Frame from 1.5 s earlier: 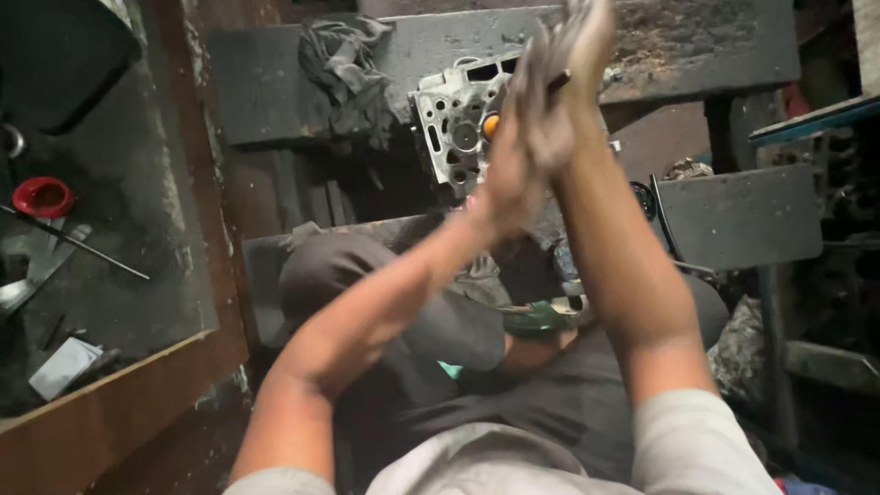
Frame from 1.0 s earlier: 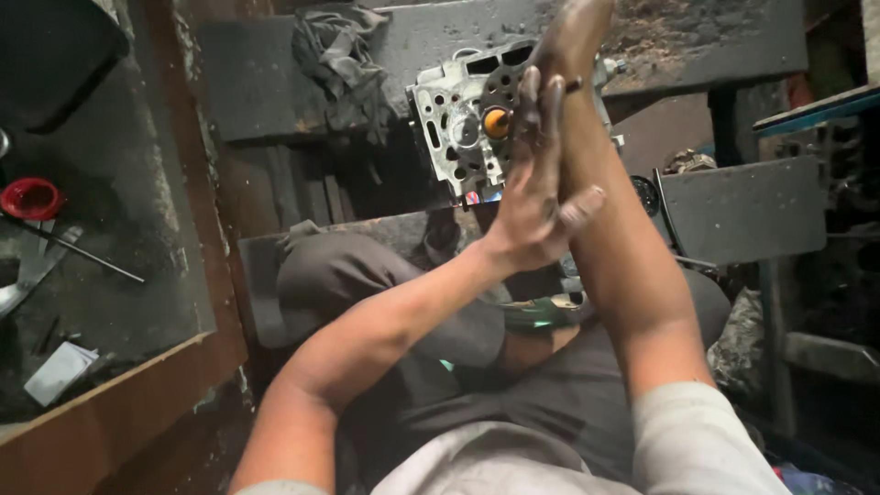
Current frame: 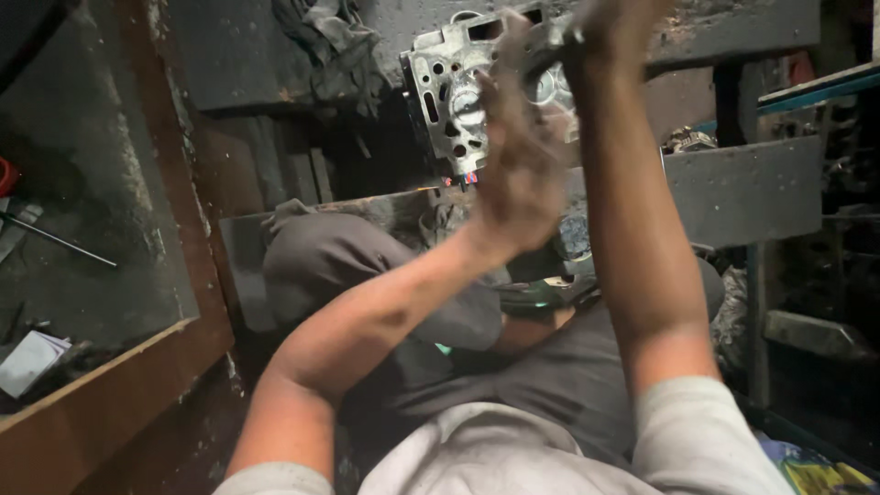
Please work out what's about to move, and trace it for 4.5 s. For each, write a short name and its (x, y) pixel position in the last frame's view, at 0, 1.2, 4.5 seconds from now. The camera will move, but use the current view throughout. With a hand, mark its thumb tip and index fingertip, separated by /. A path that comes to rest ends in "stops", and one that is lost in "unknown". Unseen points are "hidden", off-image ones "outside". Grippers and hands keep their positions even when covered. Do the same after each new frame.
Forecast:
left hand: (547, 119)/(512, 49) (595, 98)/(594, 24) unknown
right hand: outside (561, 37)/(530, 75) (562, 51)/(574, 32)

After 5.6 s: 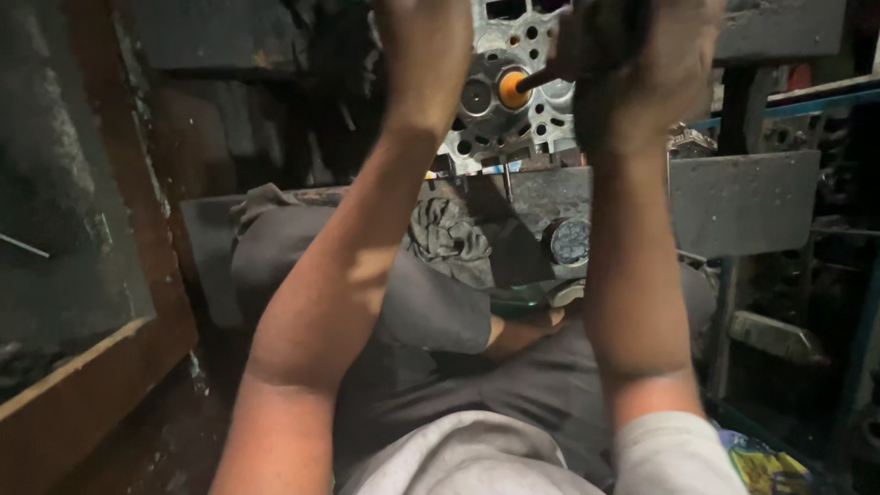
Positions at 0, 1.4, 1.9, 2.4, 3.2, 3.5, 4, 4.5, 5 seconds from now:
valve lapping stick with orange suction cup: (564, 66) (558, 75) (553, 63) (542, 68) (545, 61) (592, 60) (585, 68) (599, 70) (616, 73)
right hand: outside (606, 1)/(591, 32) (590, 42)/(561, 47) (595, 29)/(573, 11) (588, 67)/(570, 14) outside (649, 28)/outside unknown

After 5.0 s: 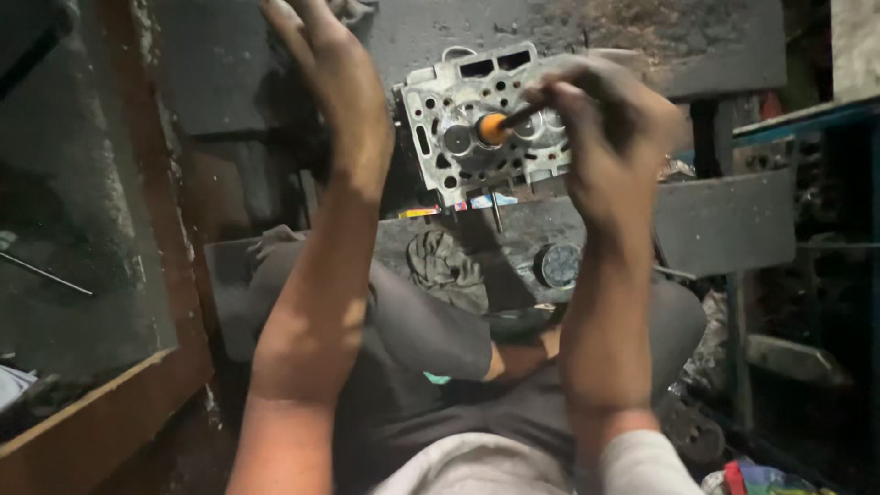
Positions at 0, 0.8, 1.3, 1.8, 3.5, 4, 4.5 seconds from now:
valve lapping stick with orange suction cup: (540, 103) (517, 104) (521, 106) (547, 92) (553, 111) (521, 123) (515, 120)
right hand: (559, 76)/(552, 72) (507, 106)/(506, 92) (549, 100)/(544, 71) (564, 84)/(564, 63) (588, 78)/(587, 74) (511, 130)/(549, 114) (505, 129)/(516, 106)

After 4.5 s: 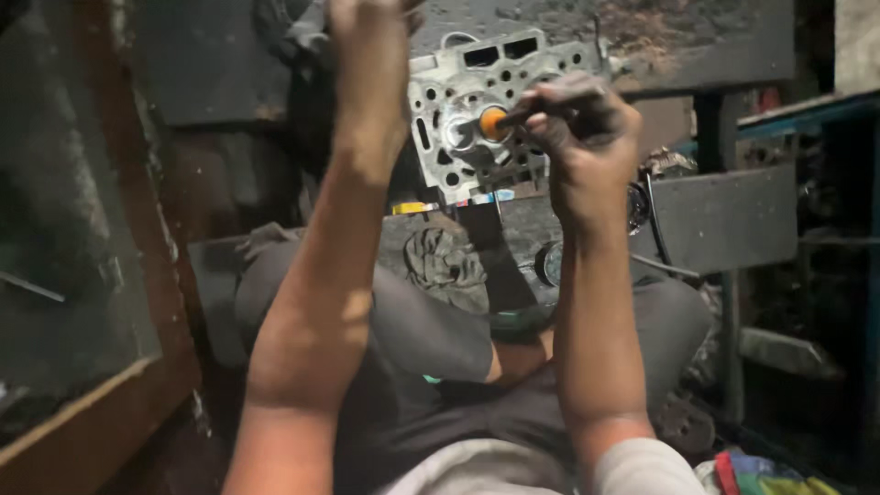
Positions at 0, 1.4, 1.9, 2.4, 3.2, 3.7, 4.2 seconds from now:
valve lapping stick with orange suction cup: (539, 109) hidden (553, 108) (557, 112) (571, 70) (592, 77) (557, 67)
right hand: (528, 118)/(540, 93) (574, 303)/(576, 244) (575, 302)/(576, 245) (592, 294)/(601, 238) (543, 210)/(541, 113) (531, 209)/(533, 114) (533, 212)/(537, 111)

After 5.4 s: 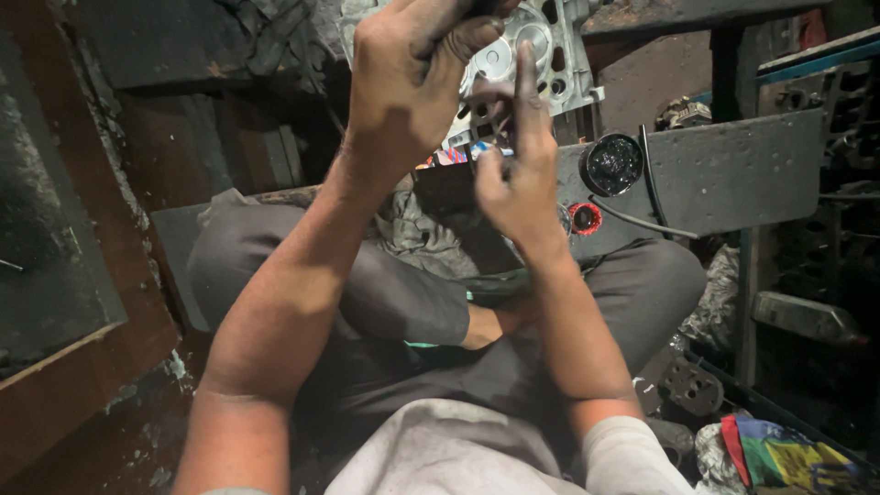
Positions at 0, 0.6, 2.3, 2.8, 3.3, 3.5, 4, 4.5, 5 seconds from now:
valve lapping stick with orange suction cup: (461, 21) (458, 15) hidden hidden (486, 22) (477, 22) (453, 1) (469, 10) (494, 27)
right hand: (497, 153)/(535, 53) (503, 159)/(553, 71) (438, 251)/(435, 223) (431, 254)/(437, 232) (557, 66)/(565, 32) outside (519, 4)/outside (463, 20)/outside outside

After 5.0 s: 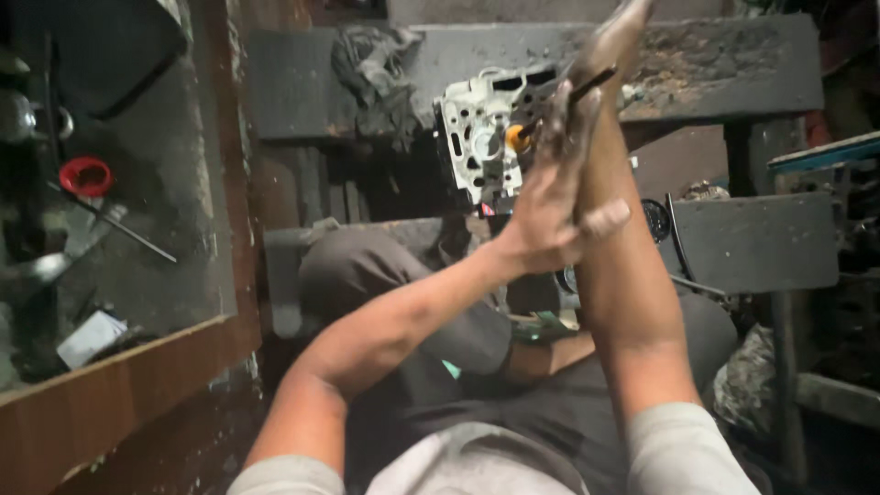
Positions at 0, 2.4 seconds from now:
left hand: (595, 176)/(559, 86) (516, 101)/(503, 67)

